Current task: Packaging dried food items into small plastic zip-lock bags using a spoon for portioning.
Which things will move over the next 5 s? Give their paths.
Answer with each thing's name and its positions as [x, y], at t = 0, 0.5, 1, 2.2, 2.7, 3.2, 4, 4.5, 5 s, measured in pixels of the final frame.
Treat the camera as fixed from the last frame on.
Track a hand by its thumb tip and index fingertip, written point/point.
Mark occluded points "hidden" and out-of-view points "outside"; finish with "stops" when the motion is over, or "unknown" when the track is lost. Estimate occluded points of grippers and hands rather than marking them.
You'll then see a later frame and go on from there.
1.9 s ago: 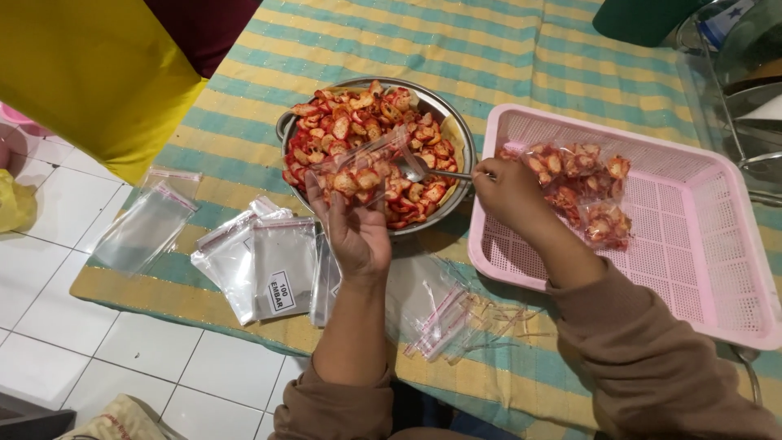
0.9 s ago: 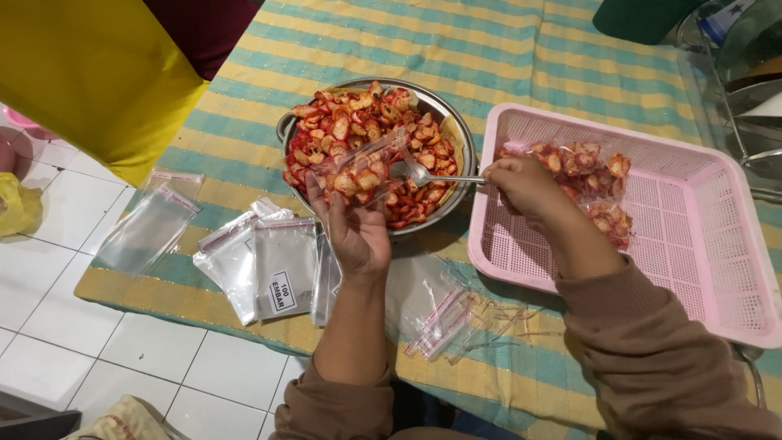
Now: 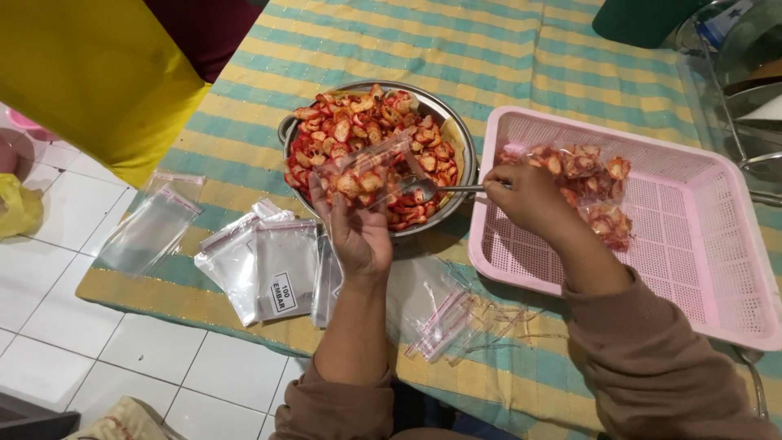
metal spoon: [450, 188] [451, 192] [433, 187] [470, 184] [462, 157] [439, 141] [439, 197] [439, 190] [439, 190]
small clear plastic bag of red crackers: [367, 175] [366, 176] [367, 175] [370, 176] [372, 179] [373, 168] [396, 179] [452, 219] [493, 246]
left hand: [337, 198]/[310, 180] [336, 197]/[310, 178] [336, 197]/[310, 178] [335, 197]/[311, 178] [338, 199]/[322, 175] [351, 195]/[348, 169] [370, 194]/[363, 168] [425, 211]/[426, 175] [472, 272]/[468, 218]
right hand: [489, 193]/[482, 190] [494, 193]/[485, 193] [468, 199]/[461, 198] [514, 184]/[509, 186] [522, 162]/[512, 163] [499, 171]/[494, 161] [466, 214]/[462, 208] [477, 226]/[481, 212] [513, 214]/[514, 210]

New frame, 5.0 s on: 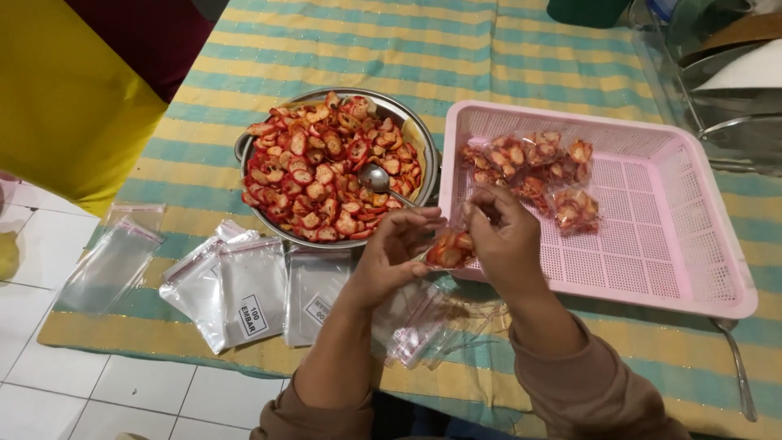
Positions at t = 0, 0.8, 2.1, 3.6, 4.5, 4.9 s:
small clear plastic bag of red crackers: [450, 247] [426, 249] [423, 246] [432, 295] [430, 279] [422, 257]
left hand: [430, 276]/[425, 220] [415, 235]/[411, 238] [398, 220]/[393, 224] [439, 265]/[445, 240] [424, 248]/[432, 227] [403, 227]/[408, 220]
right hand: [465, 213]/[465, 208] [443, 235]/[442, 225] [448, 218]/[444, 216] [440, 226]/[441, 234] [547, 184]/[536, 190] [442, 243]/[441, 218]

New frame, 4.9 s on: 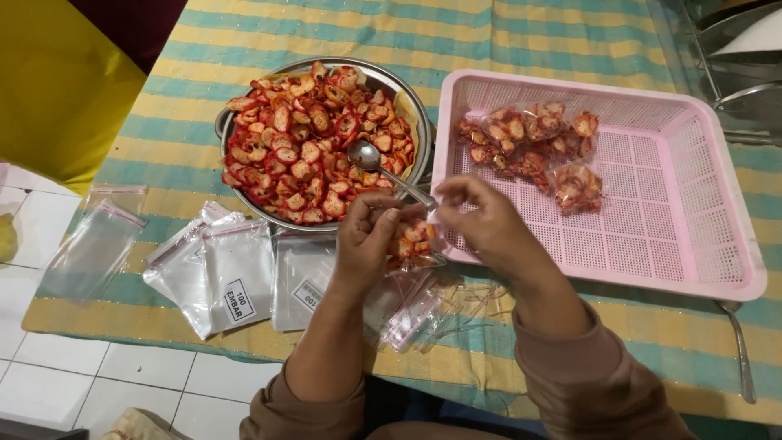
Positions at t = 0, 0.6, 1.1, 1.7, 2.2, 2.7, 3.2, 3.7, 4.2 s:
small clear plastic bag of red crackers: [415, 240] [425, 231] [423, 231] [426, 231] [426, 231] [429, 224] stops
left hand: [394, 207]/[401, 201] [402, 222]/[401, 205] [399, 218]/[409, 215] [400, 226]/[406, 227] [398, 222]/[406, 227] [428, 239]/[407, 219] [426, 239]/[405, 218] [417, 228]/[406, 206] [402, 223]/[407, 200]
right hand: [436, 225]/[436, 198] [445, 206]/[441, 193] [454, 216]/[440, 208] [463, 219]/[452, 217] [463, 221]/[451, 220] [468, 209]/[447, 196] [424, 228]/[432, 201] [442, 207]/[436, 198] [452, 201]/[445, 196]

